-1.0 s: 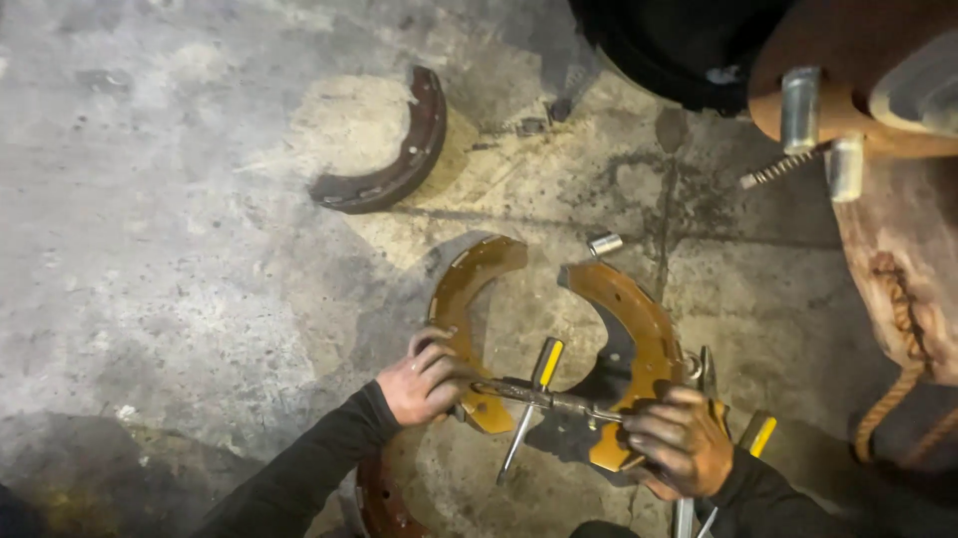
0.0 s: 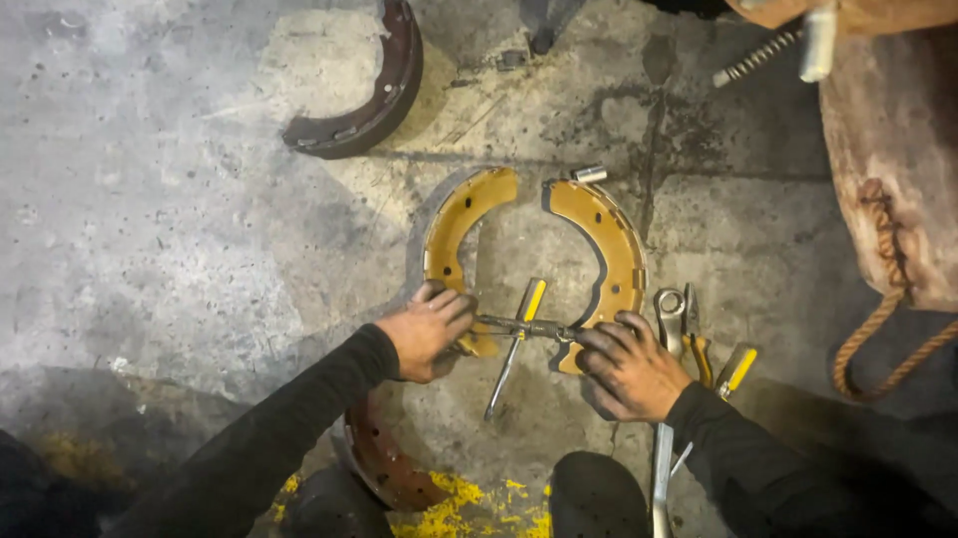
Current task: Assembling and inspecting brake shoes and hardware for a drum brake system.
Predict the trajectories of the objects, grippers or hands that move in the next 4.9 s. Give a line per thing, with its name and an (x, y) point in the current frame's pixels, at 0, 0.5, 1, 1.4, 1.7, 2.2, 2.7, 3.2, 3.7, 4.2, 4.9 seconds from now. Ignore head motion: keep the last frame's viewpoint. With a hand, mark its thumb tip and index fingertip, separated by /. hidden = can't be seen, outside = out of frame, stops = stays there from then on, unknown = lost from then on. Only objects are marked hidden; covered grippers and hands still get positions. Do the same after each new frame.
yellow brake shoe pair with adjuster and spring: (533, 291) (535, 323) (533, 329) (534, 323) (534, 319) (530, 318) (543, 323) (544, 323) (553, 326) (553, 327) (564, 330)
yellow-handled screwdriver: (518, 341) (518, 341) (512, 382) (511, 377) (514, 367) (563, 293) (561, 425) (550, 422) (535, 410) (523, 418) (517, 422)
left hand: (442, 359)/(470, 321) (457, 391)/(454, 338) (472, 382)/(476, 367) (470, 386)/(469, 374) (466, 389)/(469, 371) (465, 390)/(471, 369) (471, 382)/(463, 341) (479, 401)/(448, 324) (485, 418)/(456, 324) (487, 422)/(455, 326) (483, 408)/(464, 323)
right hand: (596, 392)/(588, 362) (554, 343)/(525, 332) (565, 351)/(518, 326) (552, 331)/(514, 318) (545, 331)/(507, 329) (610, 317)/(607, 274) (584, 461)/(591, 426) (566, 452)/(571, 415) (558, 433)/(558, 400) (544, 456)/(540, 425) (544, 483)/(550, 470)

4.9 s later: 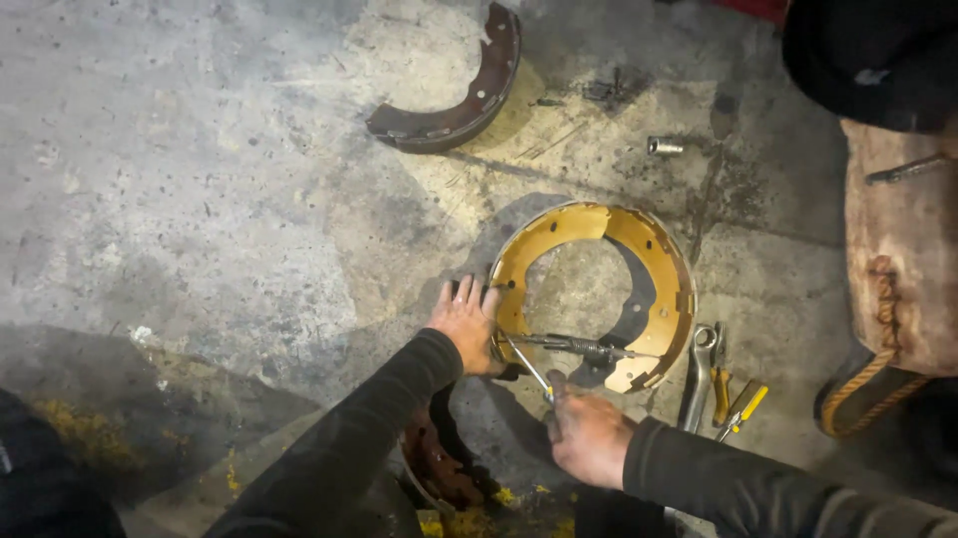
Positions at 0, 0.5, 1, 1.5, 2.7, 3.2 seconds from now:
left hand: (504, 372)/(492, 289) (520, 369)/(506, 276) (553, 249)/(525, 195) (550, 239)/(558, 213) (566, 263)/(571, 218) (573, 265)/(571, 226)
right hand: (563, 442)/(567, 432) (562, 387)/(558, 376) (563, 390)/(554, 387) (534, 385)/(528, 378) (549, 382)/(543, 377) (547, 383)/(541, 380)

